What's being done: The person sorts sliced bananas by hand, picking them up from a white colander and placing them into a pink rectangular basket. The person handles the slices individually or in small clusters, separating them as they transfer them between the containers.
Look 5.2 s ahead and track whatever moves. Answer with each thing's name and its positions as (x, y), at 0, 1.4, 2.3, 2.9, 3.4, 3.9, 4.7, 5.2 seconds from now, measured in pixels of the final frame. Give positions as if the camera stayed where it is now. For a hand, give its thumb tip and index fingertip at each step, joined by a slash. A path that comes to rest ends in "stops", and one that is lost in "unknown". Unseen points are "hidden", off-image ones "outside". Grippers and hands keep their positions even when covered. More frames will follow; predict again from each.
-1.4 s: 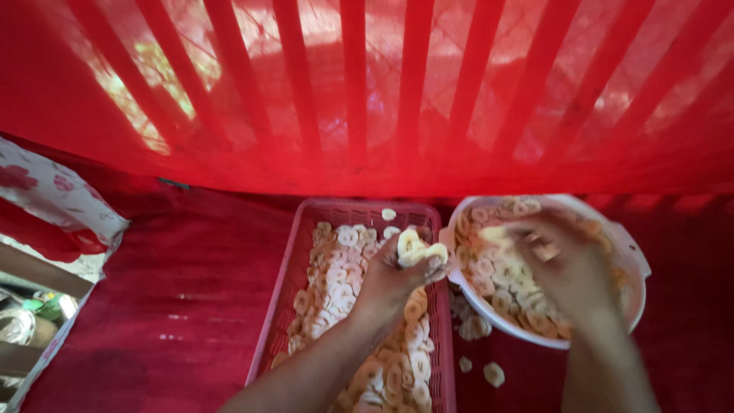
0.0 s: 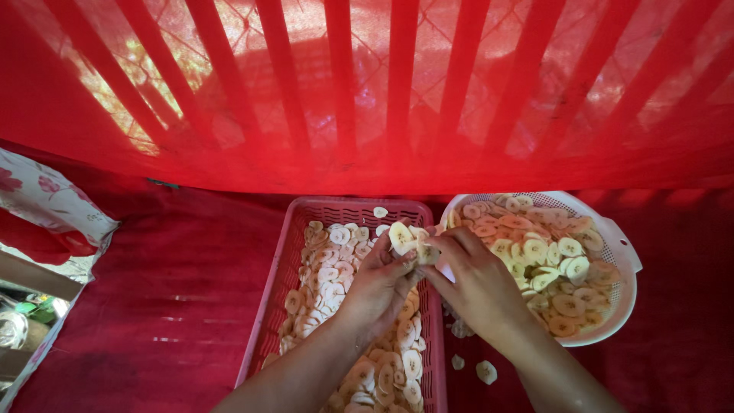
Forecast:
bunch of banana slices: (412, 242) (416, 245) (429, 247) (435, 255) hidden hidden hidden hidden
small banana slices: hidden hidden (485, 260) (480, 266) (595, 241) (568, 249) (553, 252) (524, 251)
left hand: (411, 255)/(414, 227) (406, 249)/(413, 225) (418, 255)/(425, 238) (428, 261)/(432, 251) (340, 247)/(325, 244) (327, 237)/(318, 238) (373, 247)/(357, 224) (372, 244)/(372, 232)
right hand: (425, 270)/(430, 243) (459, 265)/(453, 241) (457, 259)/(446, 238) (443, 266)/(437, 244) (559, 212)/(559, 200) (525, 222)/(524, 210) (512, 230)/(510, 212) (490, 240)/(486, 224)

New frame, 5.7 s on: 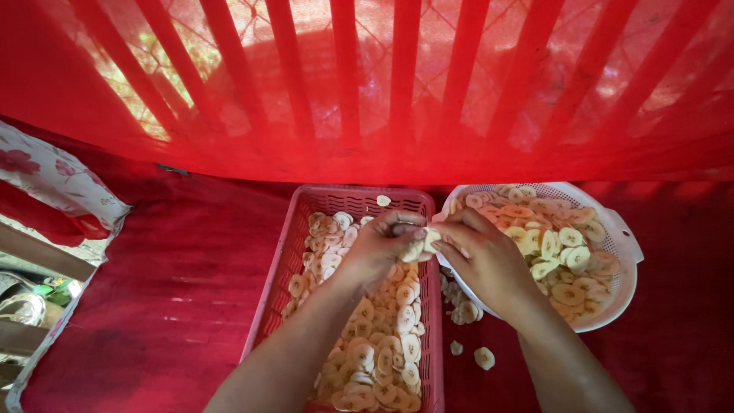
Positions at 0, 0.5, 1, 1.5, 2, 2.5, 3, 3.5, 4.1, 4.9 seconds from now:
bunch of banana slices: (422, 243) (425, 241) (419, 248) (415, 245) (415, 239) (403, 231) (422, 239) hidden hidden hidden
small banana slices: (535, 234) (548, 233) (522, 237) (509, 240) (497, 242) (492, 246) hidden hidden hidden hidden
left hand: (418, 233)/(426, 221) (416, 235)/(423, 219) (416, 229)/(427, 223) (405, 226)/(417, 221) (403, 220)/(417, 211) (394, 212)/(404, 200) (416, 226)/(426, 201) (375, 199)/(373, 199) (388, 224)/(379, 217) (394, 231)/(393, 226)
right hand: (437, 245)/(433, 224) (506, 225)/(505, 212) (487, 230)/(479, 217) (425, 263)/(417, 247) (459, 241)/(457, 233) (460, 241)/(453, 229) (433, 249)/(437, 232) (511, 215)/(525, 189) (520, 210)/(526, 197) (495, 217)/(493, 205)

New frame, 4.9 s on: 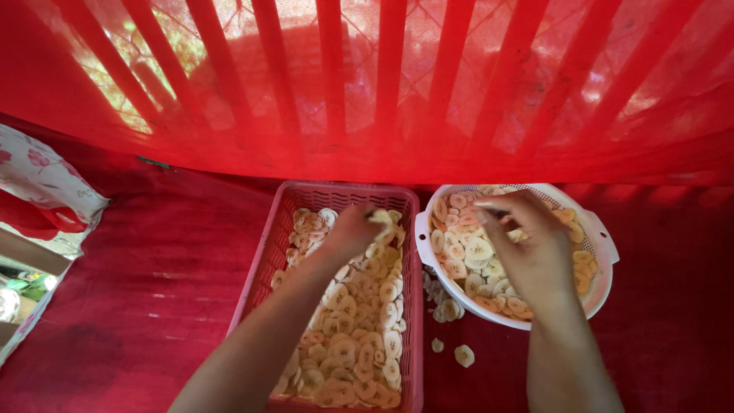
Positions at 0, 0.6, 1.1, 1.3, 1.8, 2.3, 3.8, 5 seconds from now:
bunch of banana slices: (382, 224) (405, 224) (403, 225) (412, 227) (411, 230) (421, 245) (411, 235) (416, 224)
small banana slices: hidden hidden hidden (504, 233) (483, 239) (474, 244) hidden hidden
left hand: (379, 228)/(379, 224) (392, 218)/(413, 209) (386, 226)/(409, 206) (386, 226)/(410, 206) (400, 234)/(413, 216) (416, 252)/(429, 224) (398, 231)/(423, 218) (393, 226)/(406, 215)
right hand: (476, 216)/(475, 204) (411, 249)/(406, 222) (419, 239)/(415, 226) (472, 212)/(467, 197) (447, 229)/(439, 214) (436, 244)/(432, 227) (413, 258)/(406, 232) (443, 224)/(436, 211)

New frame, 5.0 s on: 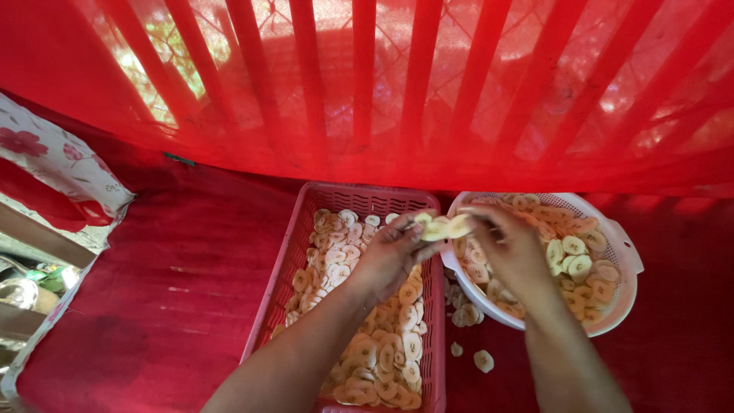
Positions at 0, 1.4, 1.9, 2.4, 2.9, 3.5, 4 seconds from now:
bunch of banana slices: (440, 227) (422, 224) (418, 229) (440, 244) hidden hidden hidden
small banana slices: hidden hidden (510, 243) (477, 252) (521, 240) (579, 225) (574, 227)
left hand: (418, 228)/(430, 219) (419, 222)/(420, 215) (407, 216)/(423, 216) (430, 235)/(436, 205) (362, 240)/(352, 226) (338, 246)/(355, 233) (338, 225)/(331, 207)
right hand: (468, 228)/(461, 215) (495, 220)/(496, 217) (477, 229)/(471, 213) (445, 246)/(443, 230) (572, 199)/(582, 193) (543, 204)/(547, 200) (537, 206)/(543, 198)

